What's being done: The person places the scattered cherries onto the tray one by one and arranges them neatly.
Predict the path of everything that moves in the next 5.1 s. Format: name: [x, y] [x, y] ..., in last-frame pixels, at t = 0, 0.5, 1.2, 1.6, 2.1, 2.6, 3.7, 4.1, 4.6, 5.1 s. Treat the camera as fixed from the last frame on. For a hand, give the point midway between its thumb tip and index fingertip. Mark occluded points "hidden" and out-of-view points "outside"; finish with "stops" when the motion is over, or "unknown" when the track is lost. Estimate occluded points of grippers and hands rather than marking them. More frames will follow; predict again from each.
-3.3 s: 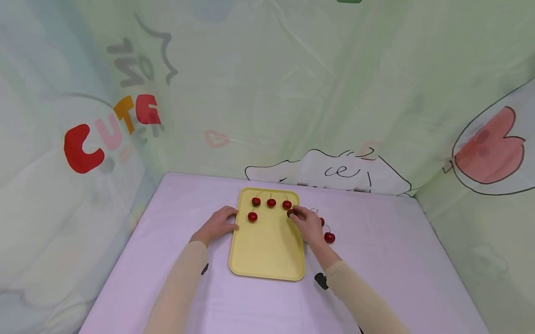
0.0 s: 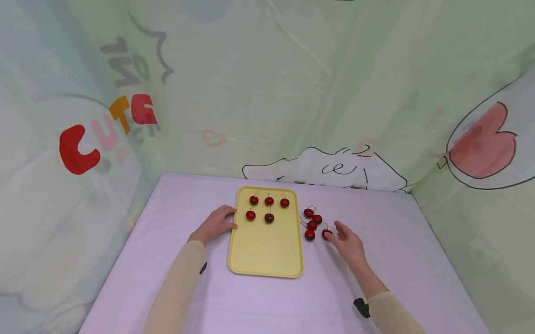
red cherry: [327, 234] [327, 234] [327, 230] [324, 220] [304, 217] [287, 218] stops
right hand: [342, 226] [339, 230] [339, 227] [334, 218] [316, 214] [298, 215] [295, 216] [295, 216] [301, 213] [322, 220]

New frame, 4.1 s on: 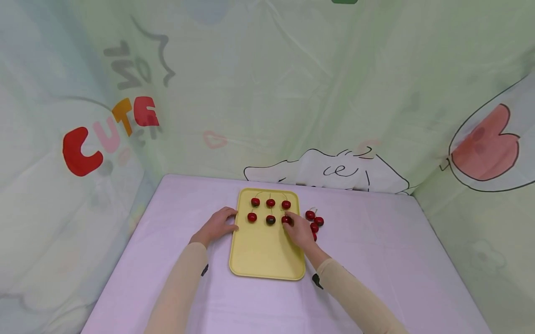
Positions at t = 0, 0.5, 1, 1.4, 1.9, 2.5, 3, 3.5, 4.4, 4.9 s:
red cherry: [318, 221] [318, 221] [318, 221] [318, 221] [318, 221] [318, 220] [319, 220] [321, 218] [272, 229] [256, 241]
right hand: [297, 218] [302, 215] [324, 222] [329, 229] [337, 221] [333, 215] [332, 216] [334, 214] [285, 226] [266, 237]

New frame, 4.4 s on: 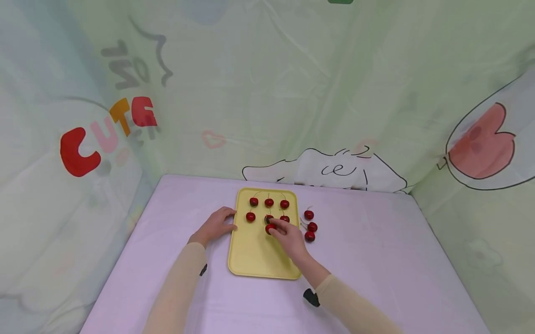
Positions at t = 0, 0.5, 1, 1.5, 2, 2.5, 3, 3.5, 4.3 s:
red cherry: [270, 228] [254, 241] [249, 240] stops
right hand: [283, 225] [265, 236] [260, 236] [259, 233] [269, 231] [305, 228] [330, 238] [327, 235] [327, 221]

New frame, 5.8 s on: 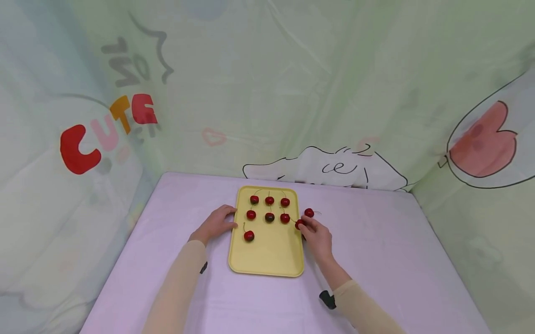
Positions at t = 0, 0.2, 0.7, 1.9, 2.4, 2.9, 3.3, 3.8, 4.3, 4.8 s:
red cherry: [299, 225] [292, 227] [275, 231] [269, 234] stops
right hand: [312, 221] [305, 223] [287, 228] [281, 231] [290, 225] [315, 220] [331, 221] [323, 227] stops

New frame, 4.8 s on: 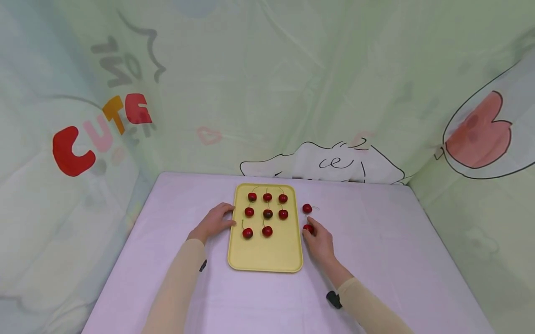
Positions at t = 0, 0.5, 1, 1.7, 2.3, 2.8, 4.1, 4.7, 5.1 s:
red cherry: [308, 228] [303, 226] [292, 229] [285, 234] stops
right hand: [318, 223] [314, 221] [301, 223] [295, 229] [301, 224] [323, 221] [321, 205] [320, 205] [313, 202]

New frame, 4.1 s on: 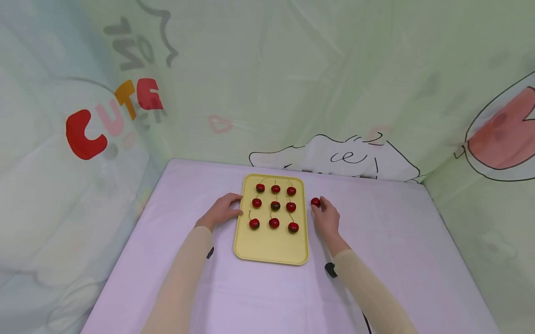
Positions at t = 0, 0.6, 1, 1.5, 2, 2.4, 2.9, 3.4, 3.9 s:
red cherry: [315, 202] [315, 201] [311, 198] [263, 223] [250, 244] stops
right hand: [330, 200] [329, 200] [322, 197] [276, 222] [262, 245] stops

